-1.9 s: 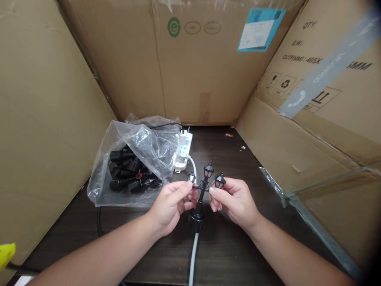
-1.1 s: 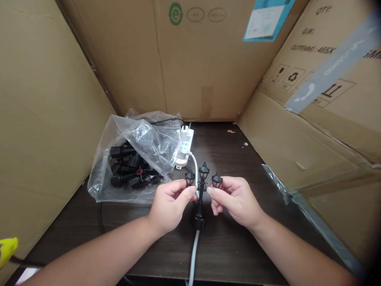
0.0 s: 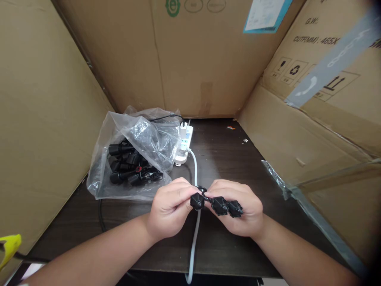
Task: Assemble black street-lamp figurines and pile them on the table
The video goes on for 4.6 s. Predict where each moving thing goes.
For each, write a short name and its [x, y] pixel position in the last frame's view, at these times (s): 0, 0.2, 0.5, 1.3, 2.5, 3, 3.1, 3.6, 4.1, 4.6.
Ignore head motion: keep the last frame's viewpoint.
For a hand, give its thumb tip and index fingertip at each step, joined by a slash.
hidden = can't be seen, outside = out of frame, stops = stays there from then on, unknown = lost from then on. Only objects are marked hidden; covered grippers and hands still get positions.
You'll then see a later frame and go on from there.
black three-lantern street-lamp figurine: [208, 199] [208, 200] [208, 200] [199, 184] [227, 141] stops
black three-lantern street-lamp figurine: hidden hidden hidden hidden hidden [134, 153] [138, 153] [118, 167] [134, 202] [201, 186]
left hand: [198, 199]/[210, 201] [198, 198]/[208, 202] [199, 198]/[209, 202] [189, 174]/[192, 179] [130, 174]/[135, 171] [140, 154]/[138, 150] [143, 152]/[141, 149] [111, 169]/[119, 164] [140, 196]/[152, 196] [208, 188]/[204, 200]
right hand: [211, 204]/[203, 200] [210, 203]/[203, 200] [211, 203]/[204, 201] [198, 202]/[198, 179] [228, 147]/[231, 145] [228, 147]/[233, 142] [229, 147]/[233, 143] [229, 148]/[231, 145] [219, 159]/[219, 154] [204, 190]/[211, 199]

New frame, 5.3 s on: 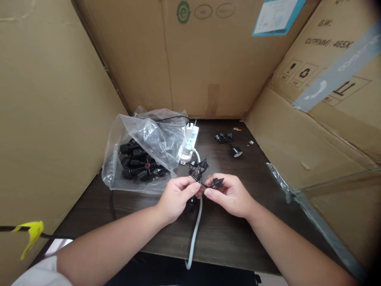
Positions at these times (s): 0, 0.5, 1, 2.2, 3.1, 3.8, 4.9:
black three-lantern street-lamp figurine: [196, 186] [195, 192] [197, 188] [201, 193] [203, 195] [194, 178] [219, 147]
left hand: [201, 184]/[201, 193] [199, 183]/[205, 191] [202, 186]/[201, 185] [196, 179]/[194, 190] [195, 193]/[201, 199] [183, 173]/[186, 176] [150, 158]/[157, 159]
right hand: [204, 193]/[205, 193] [206, 180]/[205, 188] [204, 183]/[211, 193] [204, 181]/[209, 190] [211, 194]/[212, 200] [196, 204]/[197, 183] [221, 154]/[224, 148]

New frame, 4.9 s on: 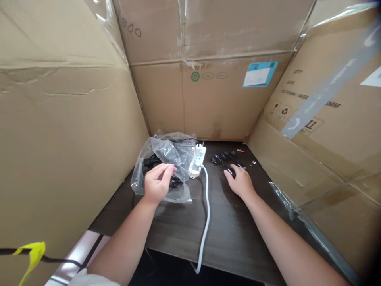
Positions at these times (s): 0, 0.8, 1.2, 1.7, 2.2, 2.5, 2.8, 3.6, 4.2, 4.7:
black three-lantern street-lamp figurine: hidden [159, 174] [175, 182] [209, 188] [207, 192] stops
left hand: [171, 168]/[175, 169] [152, 176]/[157, 175] [174, 189]/[176, 187] [212, 193]/[212, 195] [207, 195]/[209, 196] [209, 194]/[208, 197] [210, 192]/[208, 195] [208, 191]/[210, 202] [208, 191]/[207, 202] [208, 193]/[211, 203]
right hand: [226, 171]/[229, 166] [228, 171]/[230, 168] [221, 178]/[221, 173] [213, 189]/[218, 197] [210, 191]/[214, 199] [212, 194]/[212, 201] [210, 190]/[212, 197] [214, 193]/[211, 194] [213, 193]/[213, 200] [212, 193]/[213, 202]

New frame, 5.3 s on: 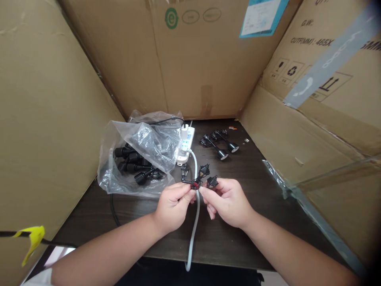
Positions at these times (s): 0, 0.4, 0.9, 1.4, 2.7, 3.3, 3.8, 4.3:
black three-lantern street-lamp figurine: [195, 189] [189, 187] [187, 194] [191, 191] [195, 197] [192, 186] [214, 151] [212, 156]
left hand: [196, 189]/[197, 204] [194, 184]/[197, 189] [195, 185]/[200, 198] [195, 186]/[197, 204] [194, 194]/[201, 199] [187, 183]/[192, 182] [181, 172]/[178, 159] [182, 178]/[184, 169]
right hand: [197, 190]/[206, 201] [198, 194]/[202, 194] [197, 185]/[198, 191] [197, 183]/[206, 198] [200, 195]/[204, 208] [194, 195]/[196, 181] [211, 166]/[211, 162] [211, 158]/[212, 156]

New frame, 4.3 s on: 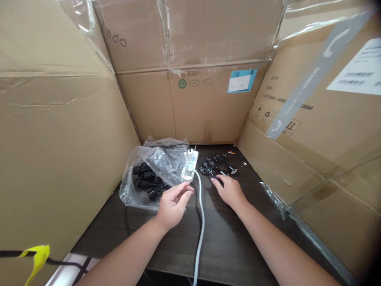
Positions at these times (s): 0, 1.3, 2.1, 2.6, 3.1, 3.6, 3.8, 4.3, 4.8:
black three-lantern street-lamp figurine: hidden [154, 188] [170, 200] [200, 196] [199, 198] [197, 199] [193, 201] [195, 205] [196, 204]
left hand: [190, 192]/[191, 185] [149, 194]/[156, 192] [175, 202]/[178, 204] [203, 201]/[201, 213] [200, 200]/[197, 211] [200, 199]/[201, 209] [197, 196]/[200, 202] [199, 200]/[202, 206] [199, 200]/[199, 205]
right hand: [213, 179]/[214, 177] [214, 180]/[217, 177] [212, 186]/[211, 183] [203, 197]/[210, 208] [203, 197]/[211, 210] [201, 201]/[201, 210] [199, 207]/[199, 203] [202, 199]/[205, 208] [202, 199]/[207, 210]

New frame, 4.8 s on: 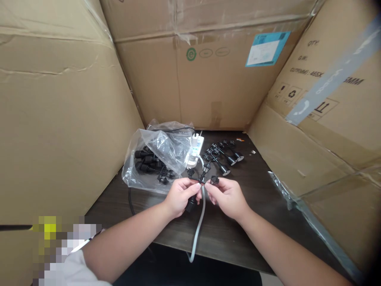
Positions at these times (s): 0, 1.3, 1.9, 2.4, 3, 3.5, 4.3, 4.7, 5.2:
black three-lantern street-lamp figurine: [198, 188] [200, 188] [202, 187] [201, 189] [200, 192] [202, 194] [203, 196] [194, 182] [193, 178]
left hand: [202, 184]/[201, 190] [203, 187]/[202, 199] [196, 179]/[200, 183] [195, 183]/[196, 187] [195, 183]/[199, 190] [195, 189]/[202, 192] [198, 192]/[204, 196] [184, 177]/[186, 174] [184, 175]/[184, 173]
right hand: [205, 183]/[209, 194] [202, 186]/[209, 196] [209, 186]/[213, 197] [207, 186]/[212, 197] [204, 187]/[212, 199] [208, 195]/[207, 195] [206, 195]/[208, 205] [197, 202]/[200, 179] [198, 201]/[197, 181]

